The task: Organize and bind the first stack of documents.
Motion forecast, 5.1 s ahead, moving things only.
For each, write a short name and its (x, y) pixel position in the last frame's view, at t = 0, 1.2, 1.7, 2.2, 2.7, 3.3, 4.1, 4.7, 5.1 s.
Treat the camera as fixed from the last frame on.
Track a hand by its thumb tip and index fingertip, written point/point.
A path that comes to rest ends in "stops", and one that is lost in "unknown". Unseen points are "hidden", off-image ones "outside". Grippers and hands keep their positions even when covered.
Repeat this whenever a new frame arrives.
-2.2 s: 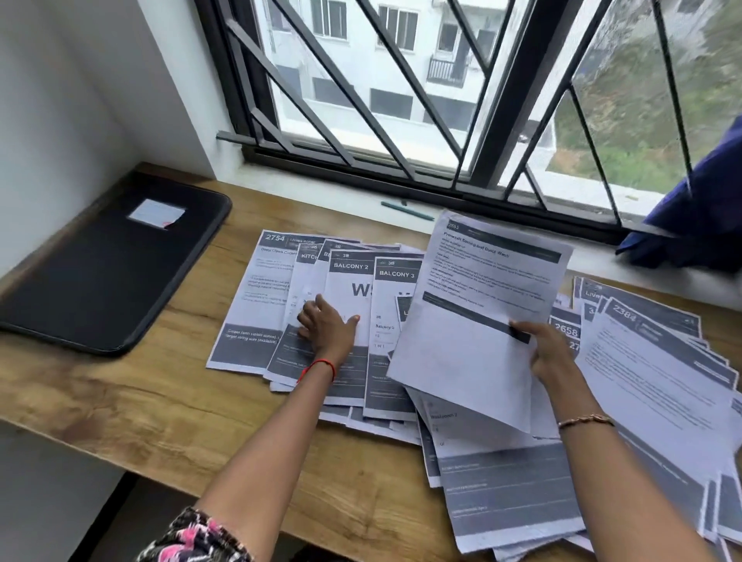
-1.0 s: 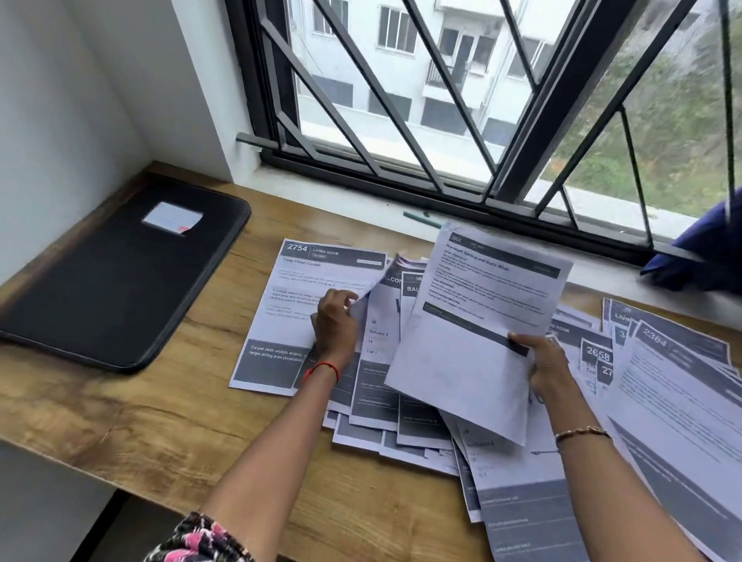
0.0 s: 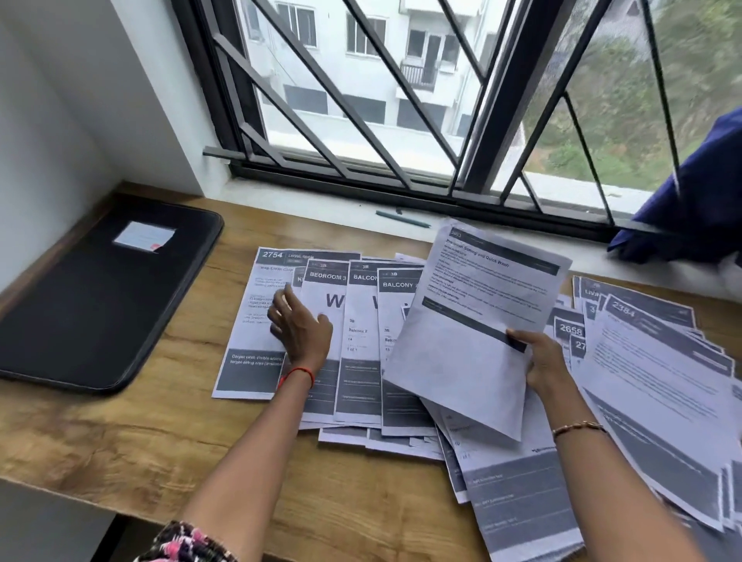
stack of white text documents with thin dark bands: (478, 324) (626, 404) (697, 420) (704, 426) (687, 428) (652, 414) (648, 393) (675, 411) (659, 417)
WASHROOM 2 WS 10 sheet: (508, 463) (535, 450) (576, 458) (697, 489) stops
left hand: (318, 317)/(290, 289) (527, 386)/(513, 331) (581, 399)/(573, 368) (594, 372)/(584, 367) (643, 384)/(617, 349) (604, 381)/(592, 347) (594, 364)/(580, 331) (616, 376)/(609, 341) (617, 364)/(615, 346)
right hand: (502, 334)/(505, 326) (661, 421)/(671, 416) (737, 446)/(729, 438) (741, 447)/outside (735, 427)/(732, 416) outside/(728, 433) (735, 432)/(730, 434) outside/(737, 406) (722, 415)/(720, 402)

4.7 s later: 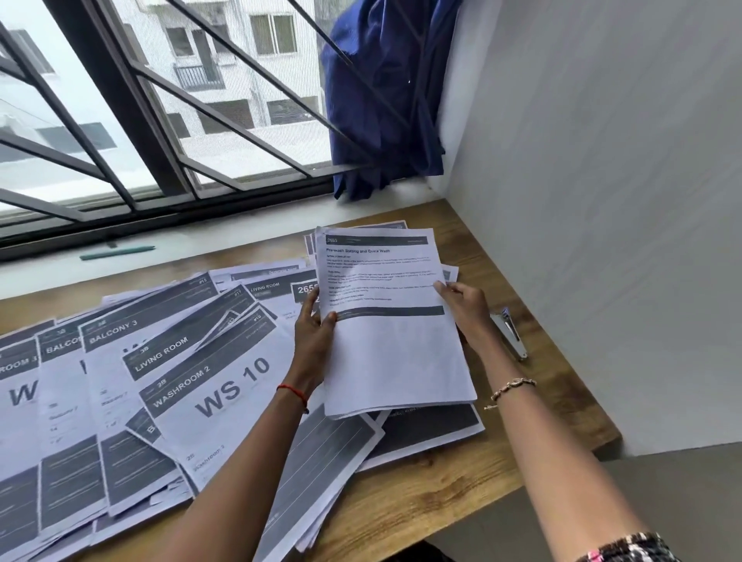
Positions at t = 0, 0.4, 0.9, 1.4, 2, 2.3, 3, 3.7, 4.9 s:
stack of white text documents with thin dark bands: (390, 317) (384, 328) (357, 362) (339, 388) (338, 388) (341, 383) (340, 385) (348, 391) (364, 382)
blue and silver stapler: (510, 333) (510, 333) (510, 333) (502, 323) (447, 291) (426, 298) (404, 305) (393, 302) (511, 324)
left hand: (334, 315)/(321, 286) (326, 306)/(327, 289) (314, 298)/(324, 293) (334, 310)/(339, 308) (350, 302)/(348, 303) (357, 302)/(357, 304) (360, 303)/(361, 304) (400, 318)/(388, 316) (351, 311)/(353, 301)
right hand: (435, 283)/(431, 288) (426, 300)/(426, 290) (423, 352)/(416, 340) (477, 345)/(512, 323) (450, 299)/(442, 291) (428, 313)/(424, 296) (398, 318)/(397, 310) (390, 314)/(390, 309) (492, 324)/(510, 327)

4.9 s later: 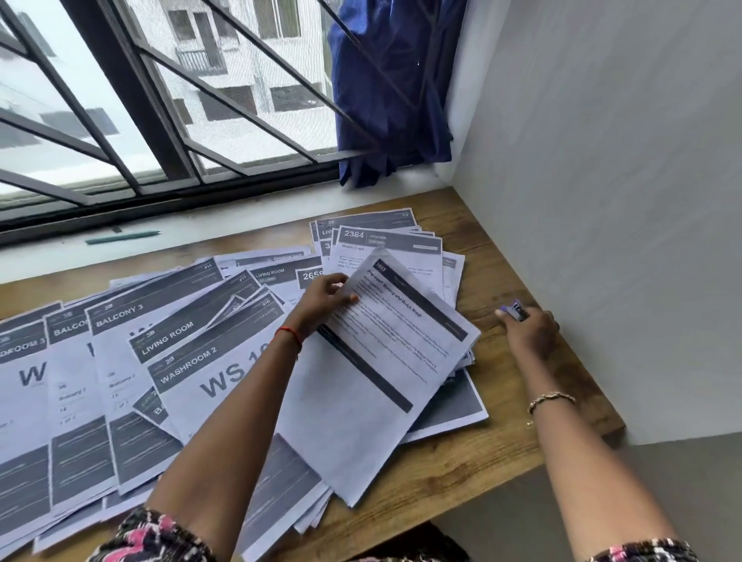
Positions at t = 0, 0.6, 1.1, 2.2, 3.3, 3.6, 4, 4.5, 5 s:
stack of white text documents with thin dark bands: (369, 369) (379, 335) (404, 331) (476, 308) (478, 288) (466, 289) (444, 284) (448, 274) (458, 272)
blue and silver stapler: (517, 313) (532, 332) stops
stack of documents headed 2384: (400, 253) (400, 253) (400, 253) (400, 253) (350, 297) (312, 310) (301, 316) stops
left hand: (357, 297)/(358, 288) (323, 301)/(323, 294) (353, 318)/(349, 300) (420, 304)/(426, 277) (425, 330)/(413, 322) (392, 338)/(375, 333) (389, 342)/(384, 318) (393, 343)/(385, 300) (435, 333)/(411, 285)
right hand: (497, 313)/(516, 316) (439, 277)/(425, 291) (438, 315)/(432, 299) (514, 296)/(504, 277) (522, 291)/(516, 270) (512, 279)/(507, 272) (488, 265)/(488, 247) (492, 239)/(491, 212) (421, 285)/(427, 260)

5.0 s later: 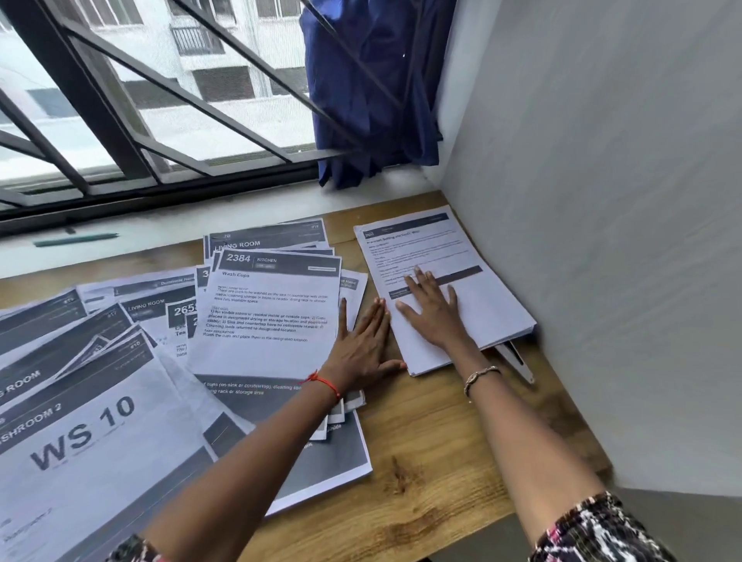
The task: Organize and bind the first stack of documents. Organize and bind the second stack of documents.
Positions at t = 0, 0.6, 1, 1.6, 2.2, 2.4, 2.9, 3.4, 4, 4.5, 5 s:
blue and silver stapler: (517, 363) (517, 363) (524, 376) (531, 385) stops
stack of documents headed 2384: (267, 336) (265, 340) (265, 340) (265, 340) (271, 342) (271, 340) (284, 331) (317, 314) (296, 336) (296, 307) (276, 285)
left hand: (409, 361)/(388, 303) (427, 369)/(398, 301) (428, 375)/(409, 317) (345, 358)/(329, 313) (210, 369)/(197, 344) (205, 367)/(198, 359) (197, 357)/(204, 355) (211, 347)/(205, 346) (212, 336)/(209, 339) (238, 320)/(231, 284) (211, 310)/(211, 276)
right hand: (399, 302)/(408, 273) (486, 316)/(488, 293) (509, 354)/(521, 333) (443, 315)/(439, 298) (305, 329)/(334, 313) (306, 339)/(340, 312) (341, 314)/(340, 293) (367, 313)/(360, 308) (347, 320)/(345, 314) (351, 308)/(349, 299) (327, 272)/(336, 264)

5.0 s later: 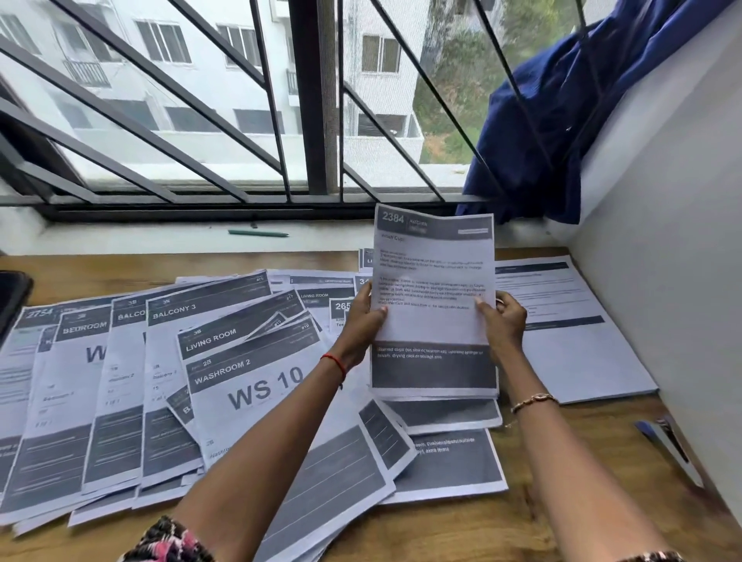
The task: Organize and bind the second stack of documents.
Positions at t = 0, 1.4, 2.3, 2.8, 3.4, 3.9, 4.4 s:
stack of documents headed 2384: (434, 301) (446, 312) (405, 334) (354, 393) (363, 400) (414, 384) (431, 381)
left hand: (384, 311)/(390, 283) (401, 322)/(402, 281) (347, 358)/(351, 325) (300, 383)/(280, 346) (310, 379)/(298, 344) (337, 360)/(339, 370) (337, 356)/(338, 344)
right hand: (477, 299)/(481, 294) (478, 304)/(482, 299) (438, 321)/(437, 303) (386, 369)/(382, 328) (395, 385)/(391, 356) (452, 373)/(453, 360) (477, 374)/(475, 370)

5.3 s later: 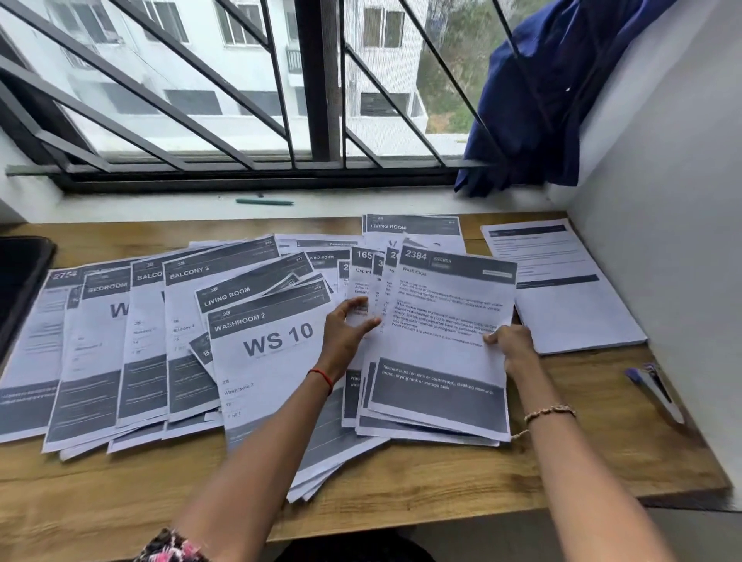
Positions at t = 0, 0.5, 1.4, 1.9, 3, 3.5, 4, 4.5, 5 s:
stack of documents headed 2384: (443, 338) (455, 342) (451, 324) (465, 316) (454, 314) (449, 324) (455, 326) (451, 320) (443, 290)
WASHROOM 2 WS 10 sheet: (290, 380) (290, 380) (290, 380) (290, 380) (290, 380) (290, 380) (291, 381) (301, 379) (298, 365)
left hand: (380, 320)/(369, 300) (396, 325)/(371, 292) (419, 321)/(417, 277) (376, 296)/(367, 284) (414, 288)/(408, 268) (404, 291)/(394, 276) (362, 297)/(337, 281) (376, 283)/(381, 292) (371, 262)/(384, 264)
right hand: (485, 342)/(484, 331) (498, 348)/(496, 336) (490, 309)/(479, 310) (494, 309)/(485, 297) (478, 308)/(482, 298) (472, 321)/(474, 304) (484, 325)/(484, 310) (476, 323)/(478, 306) (463, 294)/(469, 277)

